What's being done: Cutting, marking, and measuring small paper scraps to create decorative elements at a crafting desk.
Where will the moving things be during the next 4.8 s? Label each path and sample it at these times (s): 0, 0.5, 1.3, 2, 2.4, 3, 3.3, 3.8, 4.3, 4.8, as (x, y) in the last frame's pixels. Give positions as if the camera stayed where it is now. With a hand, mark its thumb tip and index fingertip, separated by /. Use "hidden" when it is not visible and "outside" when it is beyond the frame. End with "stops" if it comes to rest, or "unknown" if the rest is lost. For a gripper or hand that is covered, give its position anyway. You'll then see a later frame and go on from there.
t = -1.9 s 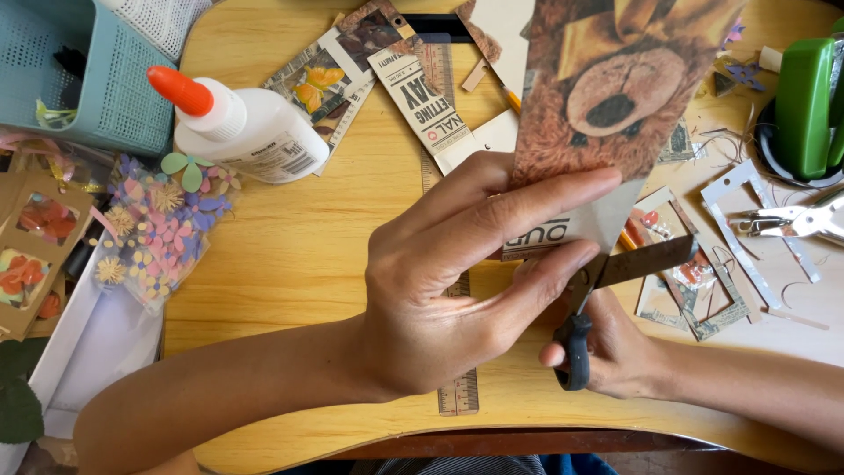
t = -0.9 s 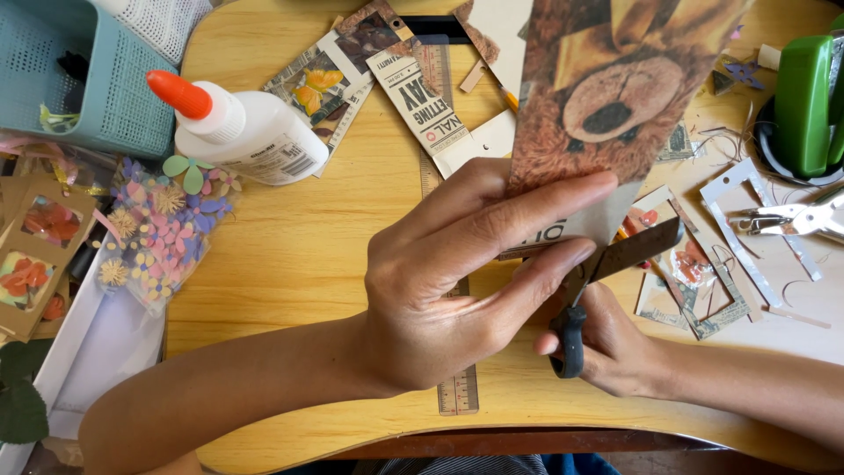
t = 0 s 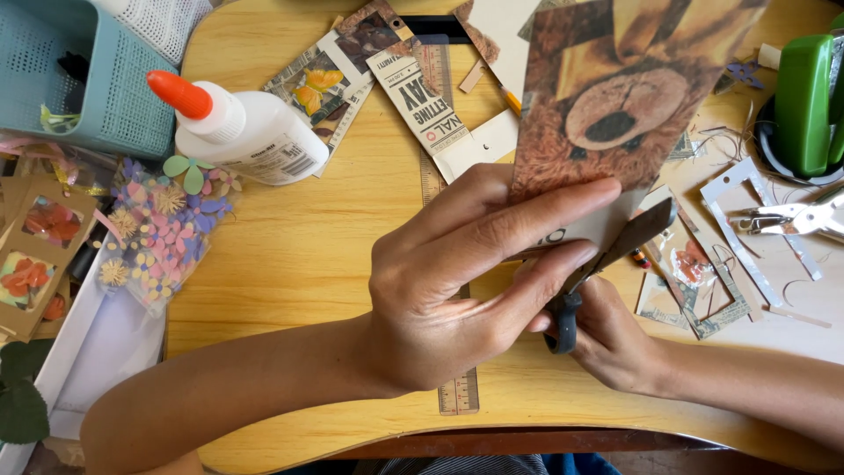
teddy bear printed paper card: (601, 139) (579, 119) (590, 126) (592, 129) (595, 132) (598, 137) (599, 138) (599, 138) (599, 142) (586, 130)
left hand: (581, 239)/(590, 188) (587, 231)/(570, 159) (587, 238)/(579, 171) (583, 239)/(581, 178) (584, 238)/(583, 182) (584, 238)/(588, 187) (582, 239)/(588, 187) (581, 237)/(582, 187) (580, 240)/(587, 194) (580, 242)/(579, 176)
right hand: (536, 317)/(541, 321) (547, 353)/(545, 311) (547, 353)/(529, 275) (550, 349)/(529, 277) (548, 345)/(533, 290) (546, 338)/(536, 301) (545, 335)/(541, 305) (545, 329)/(546, 311) (539, 320)/(540, 315) (547, 344)/(551, 304)

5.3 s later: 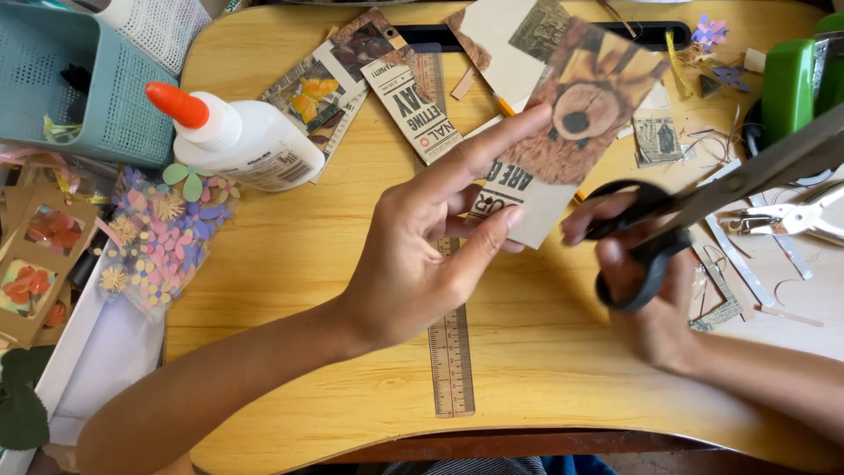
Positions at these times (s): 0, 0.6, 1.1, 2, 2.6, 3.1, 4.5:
teddy bear printed paper card: (564, 142) (577, 198) (536, 196) (551, 232) (544, 270) (549, 309) (538, 273)
black-handled scissors: (692, 208) (765, 193) (659, 187) (722, 184) (669, 192) (733, 173) (728, 149)
left hand: (517, 213)/(535, 118) (518, 211)/(522, 132) (527, 215)/(533, 201) (541, 237)/(536, 251) (476, 160)/(459, 212) (564, 289)/(554, 302) (549, 253)/(551, 262)
right hand: (606, 245)/(599, 217) (627, 207)/(677, 199) (554, 264)/(551, 250) (600, 232)/(616, 209) (564, 269)/(587, 259) (606, 230)/(625, 215) (609, 208)/(620, 202)

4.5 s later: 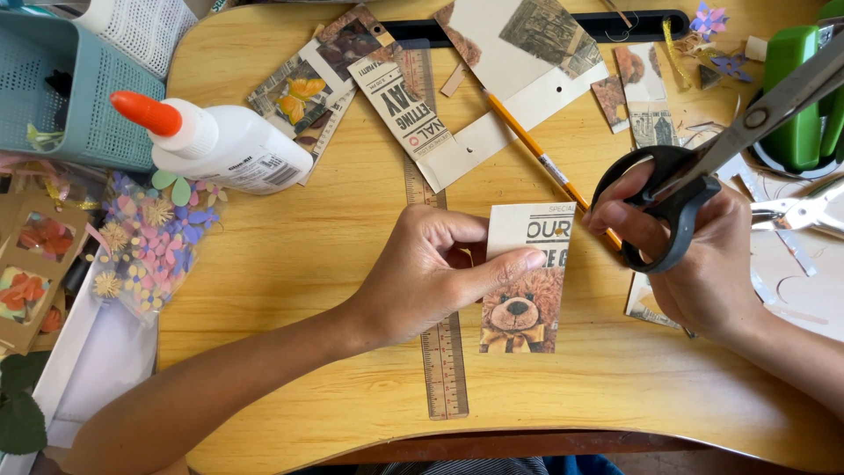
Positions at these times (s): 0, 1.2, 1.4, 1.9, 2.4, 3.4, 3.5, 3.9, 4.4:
teddy bear printed paper card: (525, 280) (530, 282) (528, 267) (527, 247) (572, 275) (534, 203) (512, 176) (499, 170) (513, 186)
black-handled scissors: (723, 148) (719, 145) (702, 144) (641, 170) (679, 132) (680, 212) (665, 201) (566, 312) (557, 305)
left hand: (535, 260)/(538, 268) (540, 270)/(553, 253) (534, 257)/(546, 248) (511, 212)/(517, 209) (541, 299)/(548, 291) (535, 270)/(550, 220) (535, 263)/(532, 196) (533, 276)/(511, 207) (537, 282)/(526, 217)
right hand: (600, 210)/(612, 203) (600, 205)/(610, 203) (599, 207)/(596, 205) (559, 249)/(566, 234) (639, 229)/(606, 195) (561, 283)/(585, 265) (576, 278)/(570, 246) (528, 382)/(503, 318) (527, 379)/(516, 336)

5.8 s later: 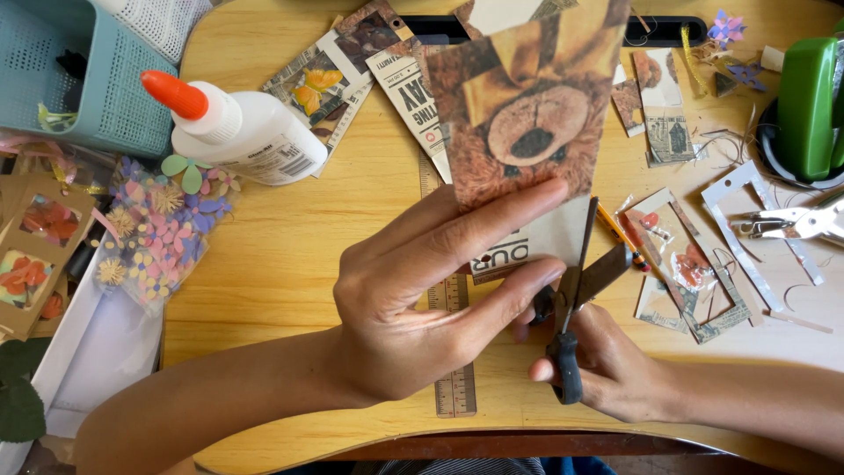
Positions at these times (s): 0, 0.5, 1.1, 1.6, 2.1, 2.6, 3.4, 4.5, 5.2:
teddy bear printed paper card: (527, 158) (538, 170) (536, 177) (534, 172) (535, 177) (534, 182) stops
left hand: (554, 256)/(540, 190) (558, 261)/(547, 198) (553, 266)/(545, 210) (558, 263)/(544, 201) (552, 264)/(543, 207) (555, 270)/(542, 216) (552, 271)/(539, 217) stops

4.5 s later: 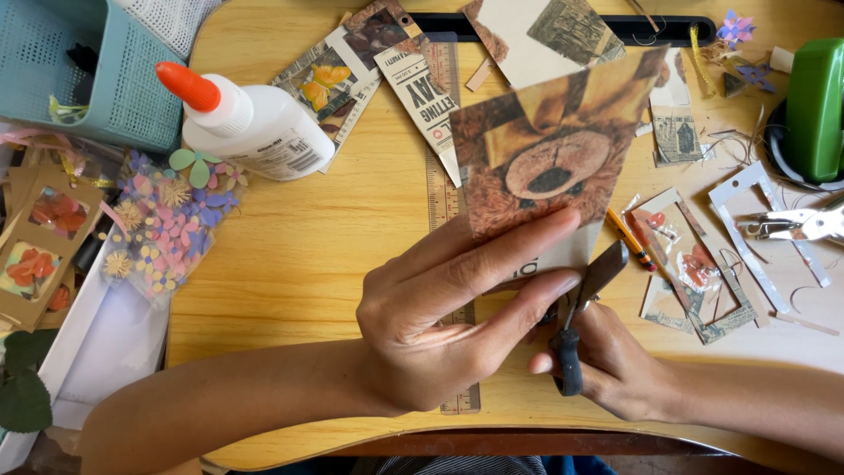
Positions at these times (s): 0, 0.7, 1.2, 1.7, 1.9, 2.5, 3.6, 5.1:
teddy bear printed paper card: (543, 186) (543, 184) (545, 184) (544, 185) (543, 184) (539, 185) (539, 185) (548, 159)
black-handled scissors: (571, 301) (570, 297) (570, 295) (574, 301) (574, 303) (573, 298) (571, 299) (637, 256)
left hand: (565, 271)/(552, 223) (560, 268)/(552, 218) (565, 270)/(553, 214) (568, 275)/(553, 217) (571, 275)/(553, 217) (564, 270)/(551, 215) (564, 272)/(550, 218) (548, 230)/(561, 181)
right hand: (539, 362)/(529, 324) (534, 356)/(529, 322) (533, 354)/(540, 334) (540, 367)/(536, 336) (542, 368)/(545, 340) (538, 363)/(536, 336) (535, 357)/(538, 333) (571, 319)/(561, 286)

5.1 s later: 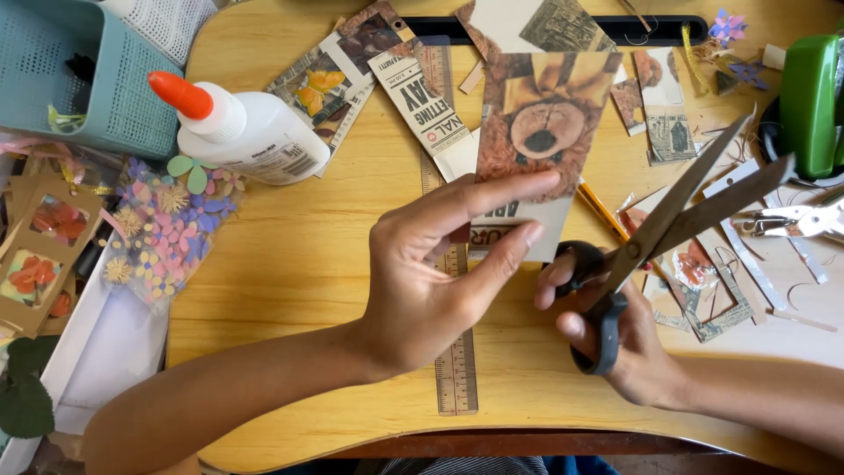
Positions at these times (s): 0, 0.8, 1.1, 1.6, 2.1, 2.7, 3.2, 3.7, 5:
teddy bear printed paper card: (534, 161) (507, 126) (524, 149) (496, 196) (502, 200) (510, 199) (513, 223) (511, 224) (527, 248)
black-handled scissors: (629, 256) (632, 233) (639, 228) (637, 227) (632, 226) (632, 225) (638, 226) (665, 219) (838, 205)
left hand: (536, 231)/(548, 183) (497, 175)/(502, 95) (480, 183)/(486, 119) (485, 146)/(502, 138) (458, 118)/(502, 137) (492, 174)/(504, 130) (501, 171)/(501, 158) (500, 159)/(503, 136) (492, 147)/(497, 99)
right hand: (564, 319)/(554, 286) (566, 291)/(558, 269) (575, 293)/(559, 274) (576, 292)/(558, 270) (573, 292)/(554, 270) (572, 290)/(552, 270) (577, 291)/(557, 273) (600, 279)/(572, 268) (787, 228)/(776, 182)

